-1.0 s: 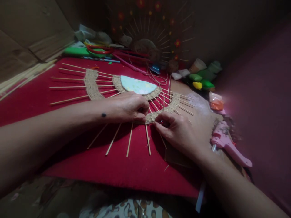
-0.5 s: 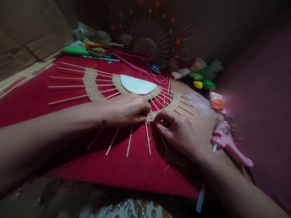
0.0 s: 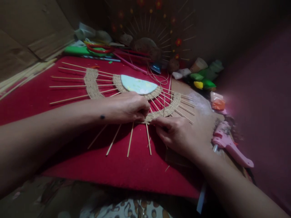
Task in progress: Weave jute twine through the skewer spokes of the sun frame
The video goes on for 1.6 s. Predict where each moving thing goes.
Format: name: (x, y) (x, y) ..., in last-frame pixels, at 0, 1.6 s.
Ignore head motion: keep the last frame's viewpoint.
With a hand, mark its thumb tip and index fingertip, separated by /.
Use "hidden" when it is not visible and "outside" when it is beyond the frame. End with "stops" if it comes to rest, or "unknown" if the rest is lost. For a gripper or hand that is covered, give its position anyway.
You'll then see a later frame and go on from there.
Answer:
woven sun frame with skewer spokes: (135, 92) (133, 99)
left hand: (141, 117)/(141, 120) outside

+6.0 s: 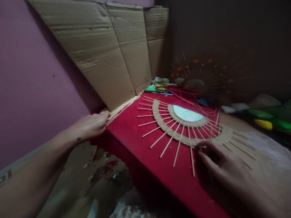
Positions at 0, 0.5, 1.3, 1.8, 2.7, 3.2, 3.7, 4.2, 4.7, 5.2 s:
woven sun frame with skewer spokes: (186, 123) (188, 121) (192, 120) (192, 121) (192, 121) (192, 121) (192, 121) (192, 121) (189, 121) (188, 121)
short bamboo skewer: hidden (136, 107) (192, 129) (193, 131) (189, 126) (191, 129) (192, 132) stops
right hand: (201, 151)/(199, 148) (205, 150)/(199, 147) (203, 149)/(199, 148) (202, 148)/(197, 148) (202, 148)/(198, 150) (202, 148)/(197, 149) (202, 149)/(195, 148) (201, 149)/(193, 145) (198, 142)/(195, 142) (194, 142)/(191, 145)

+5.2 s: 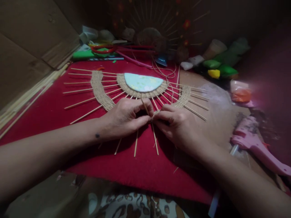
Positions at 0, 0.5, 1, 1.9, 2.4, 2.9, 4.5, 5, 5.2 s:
short bamboo skewer: (146, 109) (138, 96) (118, 69) hidden hidden hidden hidden hidden hidden
jute twine: (172, 97) (173, 96) (172, 97) (168, 95) (173, 99) (175, 104) (178, 128) (183, 105) (187, 103)
left hand: (151, 118)/(152, 118) (150, 108)/(148, 108) (135, 81)/(132, 86) (49, 97)/(37, 94) (148, 114)/(149, 113) (153, 119)/(153, 113) (141, 117)/(145, 115) (140, 119)/(141, 118) (146, 119)/(146, 116)
right hand: (154, 119)/(152, 123) (161, 120)/(157, 119) (161, 125)/(155, 129) (171, 122)/(164, 122) (175, 124)/(170, 124) (177, 124)/(174, 128) (187, 152)/(190, 158) (189, 108)/(186, 111) (194, 107)/(190, 109)

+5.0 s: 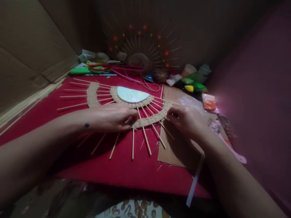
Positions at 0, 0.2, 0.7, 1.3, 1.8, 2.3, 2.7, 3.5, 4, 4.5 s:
jute twine: (165, 113) (168, 111) (171, 113) (176, 128) (175, 117) (170, 106) (171, 106) (183, 111) (182, 106) (177, 99)
left hand: (129, 125)/(130, 125) (133, 125)/(134, 122) (149, 124)/(148, 120) (150, 120)/(149, 117) (147, 124)/(147, 120) (142, 126)/(140, 123) (161, 120)/(153, 114) (163, 116)/(154, 113) (160, 118)/(154, 115) (159, 122)/(153, 118)
right hand: (170, 115)/(169, 118) (174, 114)/(172, 116) (176, 117)/(174, 119) (188, 138)/(181, 144) (184, 120)/(181, 124) (177, 112)/(173, 114) (178, 112)/(173, 113) (193, 123)/(189, 126) (191, 113)/(189, 115) (180, 104)/(178, 104)

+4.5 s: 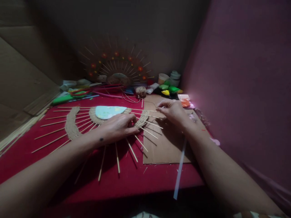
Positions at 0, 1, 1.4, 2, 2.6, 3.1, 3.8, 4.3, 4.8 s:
woven sun frame with skewer spokes: (110, 119) (113, 120) (112, 117) (113, 117) (110, 115) (109, 113) (109, 115) (111, 117) (109, 120)
jute twine: (154, 105) (153, 110) (158, 107) (160, 104) (158, 112) (155, 116) (158, 109) (146, 109) (141, 109)
left hand: (140, 129)/(135, 127) (154, 120)/(148, 120) (152, 115)/(144, 114) (154, 117)/(149, 117) (151, 112)/(152, 107) (151, 107)/(152, 103) (150, 111)/(151, 108) (150, 120)/(152, 117) (142, 121)/(140, 122)
right hand: (157, 109)/(156, 109) (153, 112)/(155, 114) (162, 106)/(163, 108) (162, 103)/(162, 105) (165, 115)/(163, 117) (160, 123)/(155, 124) (163, 106)/(163, 110) (148, 113)/(145, 115) (158, 117)/(155, 120)

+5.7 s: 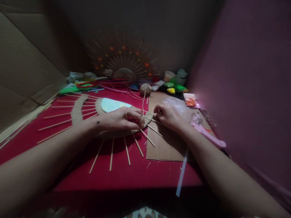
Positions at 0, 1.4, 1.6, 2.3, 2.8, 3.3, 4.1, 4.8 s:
jute twine: (143, 110) (150, 136) (152, 136) (141, 128) (131, 124) (128, 124) (135, 144) hidden
left hand: (141, 128)/(141, 132) (149, 163)/(151, 171) (154, 167)/(156, 172) (141, 153)/(134, 152) (114, 137)/(111, 145) (114, 150)/(108, 155) (123, 188)/(115, 202) unknown
right hand: (159, 113)/(154, 114) (153, 129)/(146, 128) (154, 128)/(148, 129) (151, 128)/(146, 127) (155, 122)/(149, 122) (140, 138)/(143, 140) (140, 142)/(143, 146) (141, 142)/(144, 146)

